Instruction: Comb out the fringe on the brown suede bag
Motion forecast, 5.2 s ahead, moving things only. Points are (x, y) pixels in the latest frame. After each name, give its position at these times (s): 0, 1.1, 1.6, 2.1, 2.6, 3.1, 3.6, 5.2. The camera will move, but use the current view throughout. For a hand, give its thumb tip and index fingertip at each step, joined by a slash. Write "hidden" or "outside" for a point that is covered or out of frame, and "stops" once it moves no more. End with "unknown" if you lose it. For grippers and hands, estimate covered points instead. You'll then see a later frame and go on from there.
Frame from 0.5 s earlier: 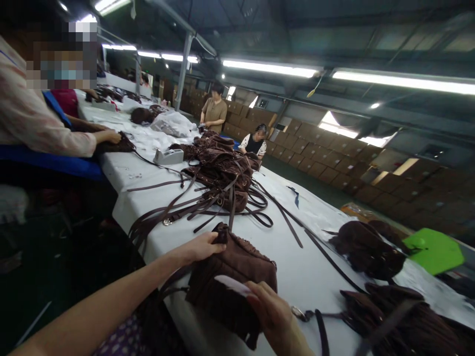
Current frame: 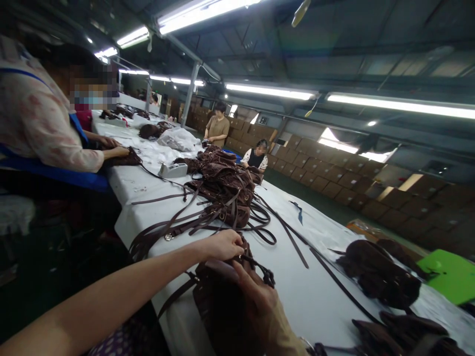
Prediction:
brown suede fringed bag: (226, 302) hidden hidden (237, 284) (231, 297) (235, 290) (225, 288) (225, 288)
pale plastic comb: (224, 270) hidden hidden (220, 277) (221, 284) (211, 274) (202, 278) (240, 289)

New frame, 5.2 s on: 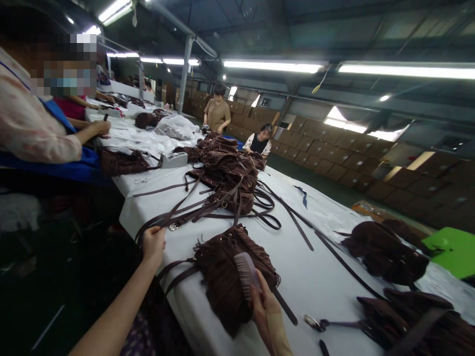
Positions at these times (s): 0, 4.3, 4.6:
pale plastic comb: (247, 275) (246, 282) (215, 284)
left hand: (178, 223)/(181, 229) (213, 292)/(205, 309) (218, 286)/(210, 304)
right hand: (254, 281)/(256, 267) (256, 291)/(256, 272) (222, 315)/(227, 281)

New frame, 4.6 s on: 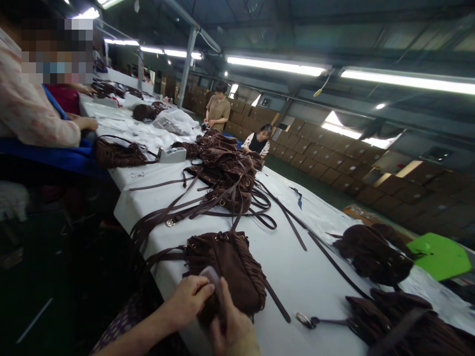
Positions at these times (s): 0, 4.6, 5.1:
brown suede fringed bag: (226, 274) (209, 286) (214, 279)
left hand: (216, 283)/(207, 301) (238, 228)/(238, 218) (192, 276)/(195, 260)

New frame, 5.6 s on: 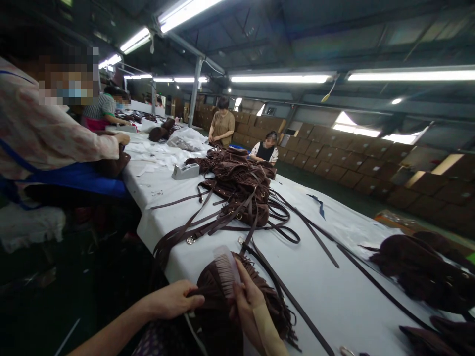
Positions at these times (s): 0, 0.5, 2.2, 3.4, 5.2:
brown suede fringed bag: (239, 302) (245, 296) (219, 293) (245, 301) (238, 280)
pale plastic comb: (227, 272) hidden (244, 288) (267, 290) (277, 322)
left hand: (208, 298)/(204, 311) (204, 253)/(207, 262) unknown
right hand: (233, 273)/(236, 257) (208, 289)/(212, 267) (246, 291)/(252, 281) (271, 296)/(274, 283) (294, 337)/(282, 315)

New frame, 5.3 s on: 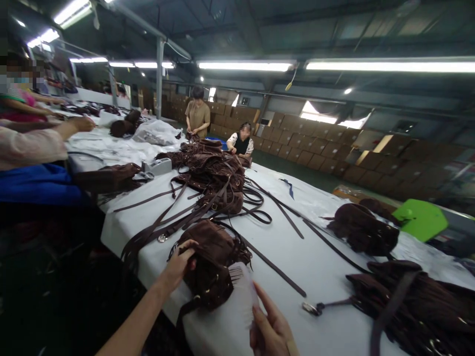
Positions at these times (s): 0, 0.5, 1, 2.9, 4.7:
brown suede fringed bag: (210, 263) (205, 266) (205, 262) (200, 260) hidden
pale plastic comb: (243, 289) (236, 266) (231, 262) (240, 294) hidden
left hand: (197, 248)/(198, 251) (191, 280)/(193, 264) (198, 259)/(198, 269) (238, 321)/(239, 323) unknown
right hand: (255, 299)/(253, 285) (240, 275)/(246, 259) (227, 277)/(236, 250) (250, 309)/(250, 293) unknown

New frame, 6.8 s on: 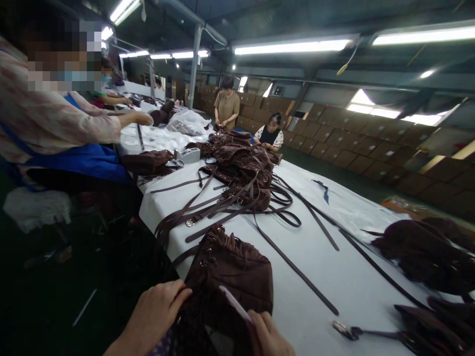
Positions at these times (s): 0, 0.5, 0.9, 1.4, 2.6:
brown suede fringed bag: (232, 282) (233, 278) (236, 278) (223, 257) (230, 252)
pale plastic comb: hidden (208, 296) (220, 300) outside (234, 281)
left hand: (190, 293)/(187, 304) (197, 261)/(202, 273) (216, 265)/(214, 267) (201, 240)/(200, 241) (208, 238)/(211, 229)

